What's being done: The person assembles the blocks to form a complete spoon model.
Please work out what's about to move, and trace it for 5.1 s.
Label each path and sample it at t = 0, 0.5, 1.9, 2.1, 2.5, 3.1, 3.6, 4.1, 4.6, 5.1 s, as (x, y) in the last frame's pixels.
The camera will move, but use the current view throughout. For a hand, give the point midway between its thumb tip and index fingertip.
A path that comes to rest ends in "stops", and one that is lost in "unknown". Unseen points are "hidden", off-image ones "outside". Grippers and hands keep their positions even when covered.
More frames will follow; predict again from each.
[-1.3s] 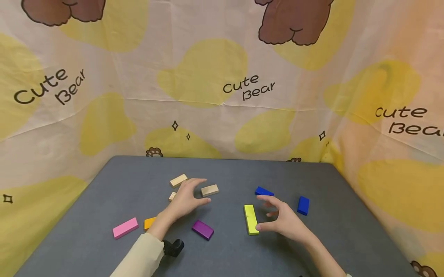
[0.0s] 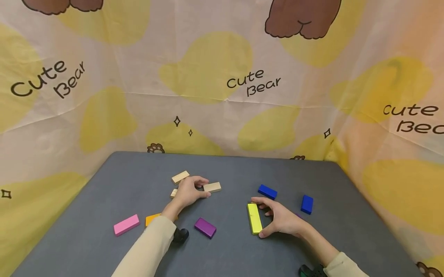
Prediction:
long yellow block: (255, 219) (243, 217) stops
plain wooden block: (212, 187) (212, 188) (213, 187) (213, 187) (213, 187) (212, 187) (212, 187) (213, 186) (223, 186) (241, 195)
left hand: (206, 189) (207, 189) (206, 188) (207, 189) (206, 188) (206, 188) (207, 188) (207, 188) (217, 187) (235, 194)
right hand: (252, 216) (241, 214) (237, 217) (238, 217) (244, 212) (239, 221) stops

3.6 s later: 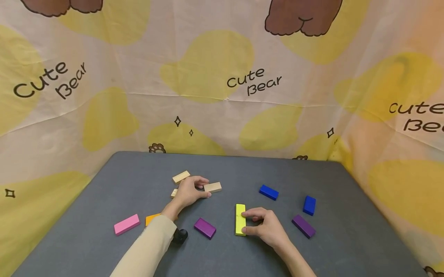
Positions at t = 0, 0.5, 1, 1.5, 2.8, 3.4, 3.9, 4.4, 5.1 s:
plain wooden block: (212, 187) (213, 187) (223, 186) (241, 196) (239, 200) stops
left hand: (207, 189) (207, 188) (217, 187) (235, 195) (232, 199) (235, 205) (239, 213) stops
right hand: (239, 224) (239, 224) (238, 224) (238, 223) (238, 224) (239, 223) (239, 223) (240, 222) (299, 217)

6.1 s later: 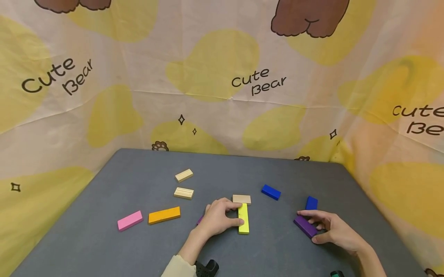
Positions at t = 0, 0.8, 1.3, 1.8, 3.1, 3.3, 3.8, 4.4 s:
dark purple block: (305, 226) (305, 227) (306, 227) (306, 226) (250, 242) (247, 244) (244, 245) (244, 247)
right hand: (304, 227) (304, 227) (304, 228) (304, 224) (245, 241) (242, 245) (239, 248) (240, 249)

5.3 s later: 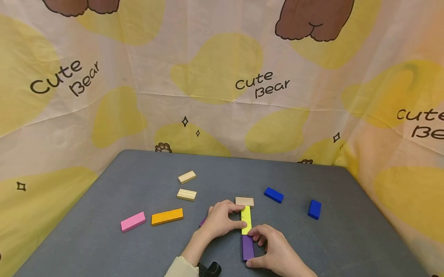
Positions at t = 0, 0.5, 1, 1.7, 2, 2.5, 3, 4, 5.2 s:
right hand: (244, 250) (244, 249) (248, 241) (304, 205) (319, 205) (314, 211) stops

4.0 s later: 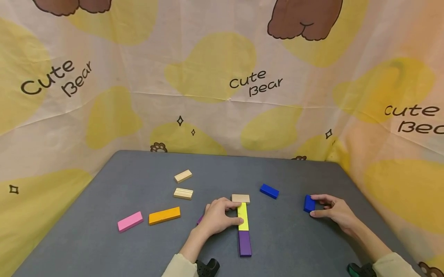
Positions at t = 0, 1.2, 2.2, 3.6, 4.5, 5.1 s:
blue block: (309, 204) (310, 204) (255, 263) hidden (246, 265) (246, 265)
right hand: (308, 205) (308, 206) (255, 264) unknown

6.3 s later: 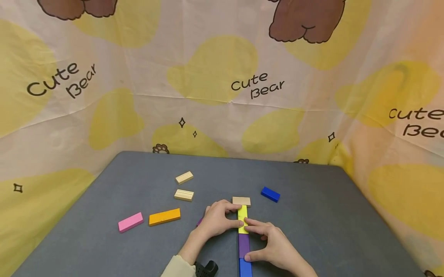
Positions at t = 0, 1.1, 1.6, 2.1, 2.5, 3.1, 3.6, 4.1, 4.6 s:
long orange block: (164, 217) (164, 217) (165, 216) (165, 216) (165, 215) (166, 215) (168, 215) (179, 205) (224, 187)
left hand: (241, 216) (159, 211) (156, 219) (156, 217) (156, 218) (157, 219) (158, 219) (171, 209) (215, 190)

